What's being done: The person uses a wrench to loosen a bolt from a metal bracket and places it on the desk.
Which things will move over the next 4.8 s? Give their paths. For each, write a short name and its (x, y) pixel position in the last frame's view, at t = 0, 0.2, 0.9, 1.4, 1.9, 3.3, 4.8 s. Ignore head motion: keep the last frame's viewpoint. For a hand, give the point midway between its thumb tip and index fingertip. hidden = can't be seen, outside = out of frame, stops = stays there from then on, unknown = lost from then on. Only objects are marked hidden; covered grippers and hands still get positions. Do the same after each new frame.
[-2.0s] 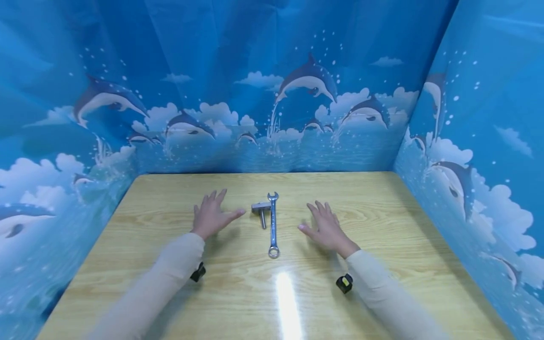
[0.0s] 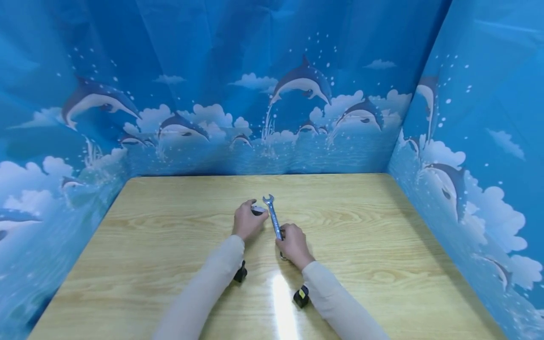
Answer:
silver combination wrench: (276, 227) (278, 227) (278, 226) (281, 224) (288, 219) (275, 230) (280, 233)
square metal bracket with bolt: (258, 210) (254, 210) (252, 211) (249, 210) (249, 209) (245, 203) (254, 205)
left hand: (259, 205) (255, 206) (252, 210) (253, 211) (248, 208) (244, 205) (255, 205)
right hand: (278, 236) (281, 236) (279, 232) (282, 231) (287, 224) (278, 236) (276, 234)

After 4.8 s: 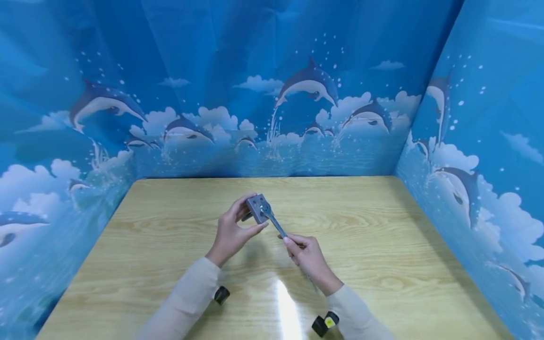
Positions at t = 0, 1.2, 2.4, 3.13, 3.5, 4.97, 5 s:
silver combination wrench: (285, 237) (302, 210) (306, 225) (289, 237) (288, 238) (295, 212) (295, 212)
square metal bracket with bolt: (258, 209) (275, 238) (261, 213) (259, 212) (260, 212) (276, 244) (276, 245)
left hand: (259, 209) (274, 237) (260, 212) (260, 213) (260, 213) (276, 242) (276, 243)
right hand: (281, 238) (297, 214) (304, 227) (286, 240) (284, 241) (290, 216) (289, 216)

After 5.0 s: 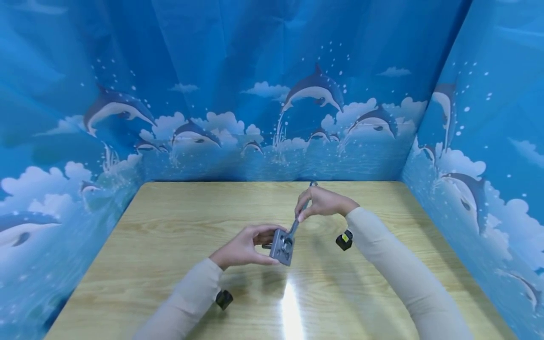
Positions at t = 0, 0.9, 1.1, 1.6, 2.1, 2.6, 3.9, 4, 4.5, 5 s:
silver combination wrench: (300, 215) (315, 224) (308, 231) (295, 243) (294, 251) (295, 250) (297, 216) (297, 214) (300, 218) (320, 224)
square metal bracket with bolt: (281, 247) (266, 223) (263, 220) (264, 221) (265, 221) (266, 224) (281, 254) (282, 256) (280, 257) (272, 242)
left hand: (282, 246) (266, 223) (263, 220) (265, 220) (266, 220) (267, 224) (279, 251) (279, 253) (279, 253) (271, 241)
right hand: (295, 220) (311, 226) (305, 233) (291, 244) (285, 247) (287, 247) (291, 226) (290, 226) (294, 229) (310, 227)

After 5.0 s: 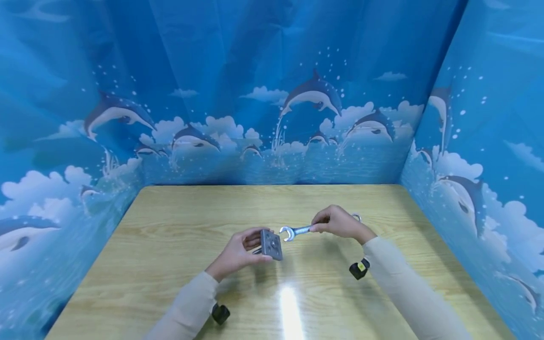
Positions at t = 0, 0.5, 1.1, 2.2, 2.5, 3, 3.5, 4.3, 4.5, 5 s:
silver combination wrench: (319, 227) (304, 242) (292, 256) (289, 261) (296, 254) (306, 231) (297, 224) (302, 227) (308, 224) (311, 236)
square metal bracket with bolt: (271, 245) (264, 228) (262, 227) (261, 227) (263, 230) (270, 241) (277, 255) (277, 258) (273, 252) (267, 238)
left hand: (270, 243) (264, 229) (263, 227) (263, 227) (264, 230) (270, 241) (276, 255) (278, 258) (272, 253) (266, 239)
right hand: (309, 230) (297, 239) (283, 251) (277, 254) (285, 249) (292, 234) (289, 231) (293, 233) (298, 229) (301, 235)

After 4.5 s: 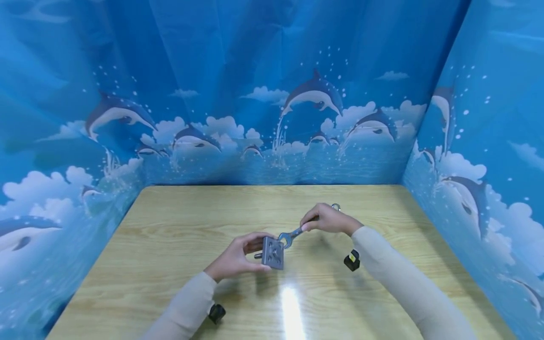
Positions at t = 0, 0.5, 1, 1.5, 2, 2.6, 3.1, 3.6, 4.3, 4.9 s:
silver combination wrench: (309, 225) (311, 237) (298, 258) (289, 255) (283, 254) (286, 257) (284, 257) (295, 247) (306, 226) (305, 229)
square metal bracket with bolt: (273, 253) (267, 239) (261, 229) (257, 223) (255, 221) (256, 220) (256, 221) (259, 225) (273, 245) (280, 262)
left hand: (272, 254) (266, 240) (262, 229) (257, 224) (256, 222) (256, 223) (256, 223) (259, 226) (271, 248) (278, 263)
right hand: (299, 230) (301, 236) (289, 250) (279, 250) (278, 257) (281, 257) (280, 257) (292, 250) (300, 232) (301, 235)

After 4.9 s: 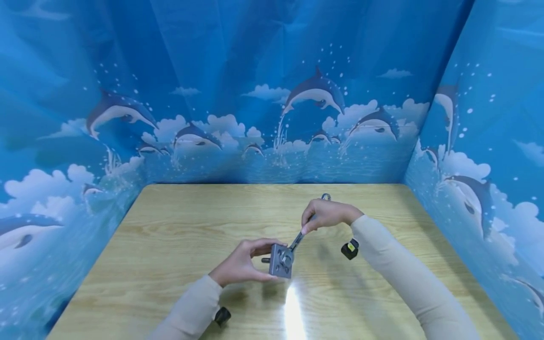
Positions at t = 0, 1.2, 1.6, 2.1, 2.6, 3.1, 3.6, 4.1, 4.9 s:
silver combination wrench: (306, 228) (304, 249) (292, 257) (292, 261) (288, 263) (287, 266) (294, 260) (307, 242) (302, 231)
square metal bracket with bolt: (281, 261) (260, 226) (260, 227) (259, 229) (259, 228) (260, 228) (262, 230) (271, 241) (282, 270)
left hand: (279, 262) (261, 227) (261, 227) (260, 230) (260, 229) (261, 229) (263, 231) (270, 244) (282, 270)
right hand: (302, 234) (298, 249) (286, 257) (283, 260) (278, 262) (278, 263) (287, 260) (301, 244) (296, 239)

